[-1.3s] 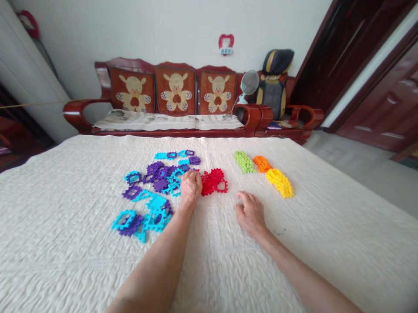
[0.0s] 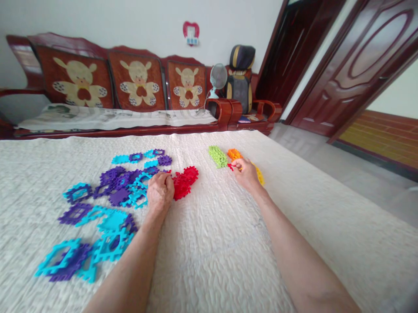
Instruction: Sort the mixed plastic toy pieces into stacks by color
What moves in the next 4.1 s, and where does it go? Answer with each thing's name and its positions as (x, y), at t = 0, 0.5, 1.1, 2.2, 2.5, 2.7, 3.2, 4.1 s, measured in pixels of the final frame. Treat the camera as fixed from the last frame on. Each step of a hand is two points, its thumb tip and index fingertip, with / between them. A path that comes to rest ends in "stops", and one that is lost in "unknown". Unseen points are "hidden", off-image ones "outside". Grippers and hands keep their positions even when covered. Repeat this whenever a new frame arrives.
red square piece with round hole: (232, 167) (228, 177) (227, 178) (227, 179) (225, 177) (224, 175) (223, 170) hidden
solid red square piece: hidden hidden (189, 175) (189, 175) (189, 175) (189, 175) (189, 175) (201, 179)
right hand: (234, 170)/(230, 168) (228, 182)/(223, 175) (224, 182)/(229, 178) (194, 168)/(197, 166) (222, 180)/(227, 175) (222, 178)/(225, 177) (216, 172)/(218, 168) (212, 180)/(208, 178)

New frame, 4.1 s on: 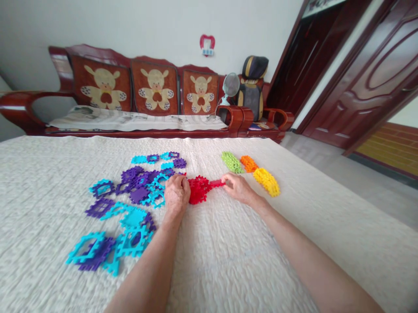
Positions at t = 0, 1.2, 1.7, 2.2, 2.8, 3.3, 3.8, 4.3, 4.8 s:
solid red square piece: (216, 183) (241, 180) stops
right hand: (226, 185)/(223, 183) (240, 183)/(235, 174) (237, 183)/(236, 174) (205, 179)/(206, 184) (221, 180)/(221, 180) (211, 185)/(214, 177) (216, 179)/(214, 184) (214, 181)/(214, 178) (210, 185)/(213, 177)

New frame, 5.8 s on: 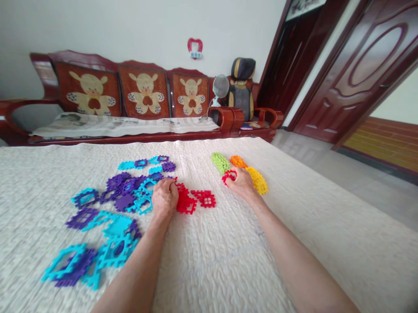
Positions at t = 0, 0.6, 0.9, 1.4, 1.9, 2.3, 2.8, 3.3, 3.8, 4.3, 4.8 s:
red window-pattern square piece: (208, 201) (208, 201) (208, 201) (208, 199) (211, 195) (217, 198) (227, 175) stops
red square piece with cutout: (189, 207) (189, 207) (189, 207) (189, 207) (189, 207) (189, 207) (189, 207) (189, 207) (191, 206) (209, 205) (206, 198)
right hand: (227, 177)/(229, 170) (224, 180)/(224, 172) (204, 199)/(199, 187) (212, 197)/(212, 192) (219, 201)/(216, 202) (212, 196)/(219, 193) (222, 178)/(226, 175) (224, 175)/(228, 171) (189, 212)/(186, 203) (208, 205)/(211, 200) (204, 201)/(209, 192)

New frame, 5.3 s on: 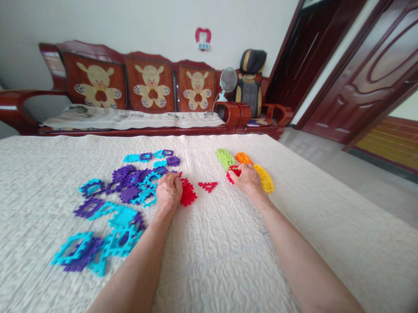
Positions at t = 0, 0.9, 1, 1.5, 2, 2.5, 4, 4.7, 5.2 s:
red lattice square piece: hidden (205, 189) (205, 188) (203, 184) (223, 194) (227, 197) (236, 175) stops
solid red square piece: hidden (195, 208) (195, 208) (195, 208) (195, 208) (195, 208) (195, 208) (206, 199) (220, 195)
left hand: (175, 178)/(180, 177) (182, 176)/(185, 171) (180, 175)/(184, 171) (182, 175)/(184, 171) (184, 176)/(186, 172) (184, 176)/(186, 172) (184, 177)/(185, 173) (176, 174)/(178, 168) (177, 175)/(178, 168)
right hand: (231, 171)/(237, 169) (203, 194)/(199, 184) (204, 193)/(199, 184) (208, 181)/(204, 180) (228, 192)/(219, 185) (225, 201)/(222, 192) (231, 180)/(238, 169) (208, 199)/(205, 193) (230, 203)/(218, 190)

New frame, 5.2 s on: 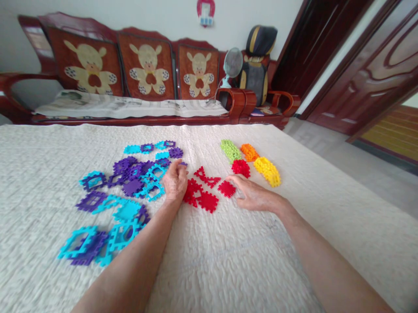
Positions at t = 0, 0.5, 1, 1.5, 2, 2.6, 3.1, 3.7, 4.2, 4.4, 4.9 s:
solid red square piece: (227, 189) (226, 185) (242, 169) (242, 168) (242, 169) (242, 169) (242, 169) (242, 169) hidden hidden hidden
solid red square piece: (208, 202) (208, 202) (208, 202) (208, 202) (207, 201) (213, 198) (217, 198) (219, 198) (242, 168) stops
right hand: (236, 196)/(224, 183) (223, 190)/(221, 177) (242, 173)/(250, 159) (240, 174)/(248, 160) (211, 204)/(208, 192) (213, 201)/(208, 198) (217, 192)/(220, 186) (219, 203)/(217, 195) (242, 175)/(249, 161) (241, 175)/(247, 162) (219, 192)/(216, 178)

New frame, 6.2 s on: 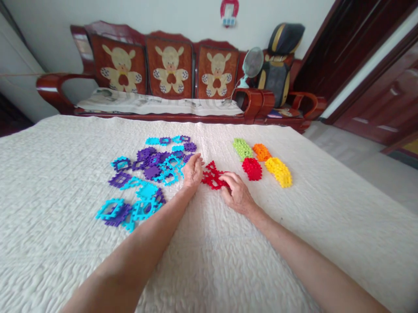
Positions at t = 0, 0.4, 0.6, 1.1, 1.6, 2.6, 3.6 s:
red square piece with diamond hole: (216, 182) (216, 186) (216, 186) (216, 184) (215, 186) (212, 189) (220, 187)
right hand: (225, 187)/(218, 179) (231, 186)/(223, 178) (230, 188)/(223, 182) (230, 185)/(225, 179) (215, 195)/(215, 190) (220, 186)/(216, 184) (217, 190)/(222, 179)

